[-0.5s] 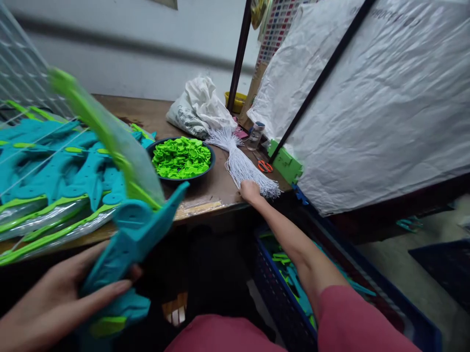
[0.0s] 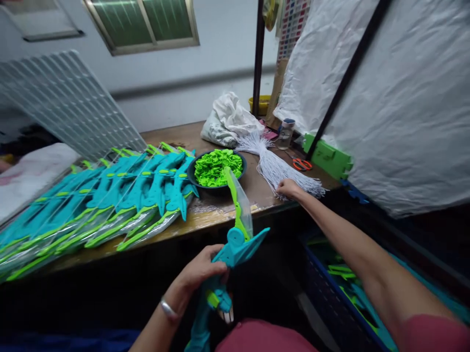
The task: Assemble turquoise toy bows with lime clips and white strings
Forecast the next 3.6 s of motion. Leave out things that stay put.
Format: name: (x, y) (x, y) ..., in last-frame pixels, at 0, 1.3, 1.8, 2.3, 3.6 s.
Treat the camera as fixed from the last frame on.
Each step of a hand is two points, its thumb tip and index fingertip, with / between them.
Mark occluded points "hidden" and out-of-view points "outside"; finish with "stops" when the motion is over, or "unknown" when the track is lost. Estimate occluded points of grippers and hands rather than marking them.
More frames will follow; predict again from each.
turquoise toy bow with lime tips: (217, 279) hidden hidden (222, 330) (232, 306)
white string: (273, 186) hidden hidden (274, 237) (280, 234)

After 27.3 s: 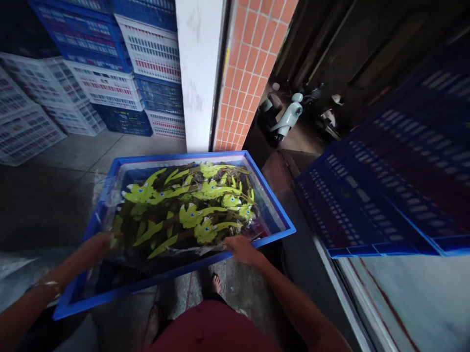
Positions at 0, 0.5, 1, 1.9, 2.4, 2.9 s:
clear plastic sheet: (180, 210) (192, 201) (189, 209) (177, 211) (170, 205) (162, 199)
blue crate of green toy parts: (180, 220) (180, 220) (180, 220) (169, 218) (158, 205) (146, 191)
right hand: (226, 245)/(226, 248) (215, 235)/(222, 208) (223, 242)/(232, 218) (160, 281)/(156, 275) unknown

